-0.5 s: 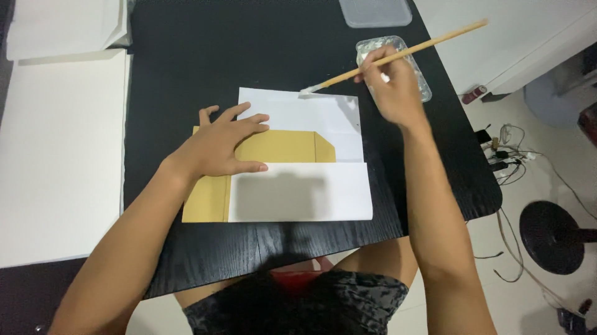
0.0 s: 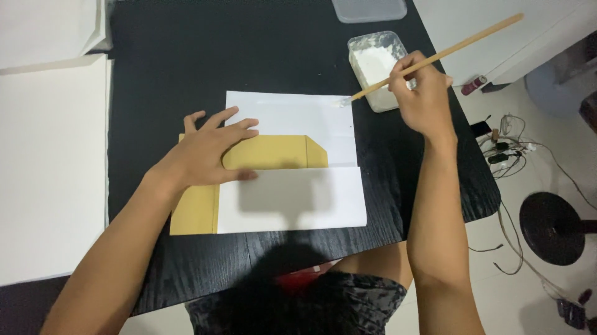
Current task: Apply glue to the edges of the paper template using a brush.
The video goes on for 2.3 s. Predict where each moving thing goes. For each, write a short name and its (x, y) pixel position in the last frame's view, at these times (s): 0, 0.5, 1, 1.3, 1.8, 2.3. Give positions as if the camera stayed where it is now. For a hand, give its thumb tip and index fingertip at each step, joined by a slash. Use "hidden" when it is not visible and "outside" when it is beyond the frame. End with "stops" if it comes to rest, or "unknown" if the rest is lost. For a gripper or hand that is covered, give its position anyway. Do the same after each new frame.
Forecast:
long wooden glue brush: (432, 59) (430, 61) (441, 60) (481, 66) (411, 120) (408, 121)
left hand: (259, 176)/(257, 135) (258, 177)/(257, 136) (258, 177)/(256, 135) (259, 175)/(258, 135) (260, 168)/(256, 130) (257, 159)/(255, 128)
right hand: (395, 72)/(393, 82) (395, 72)/(390, 81) (403, 72)/(401, 79) (444, 59)/(441, 63) (397, 117)/(397, 95) (405, 152)/(418, 128)

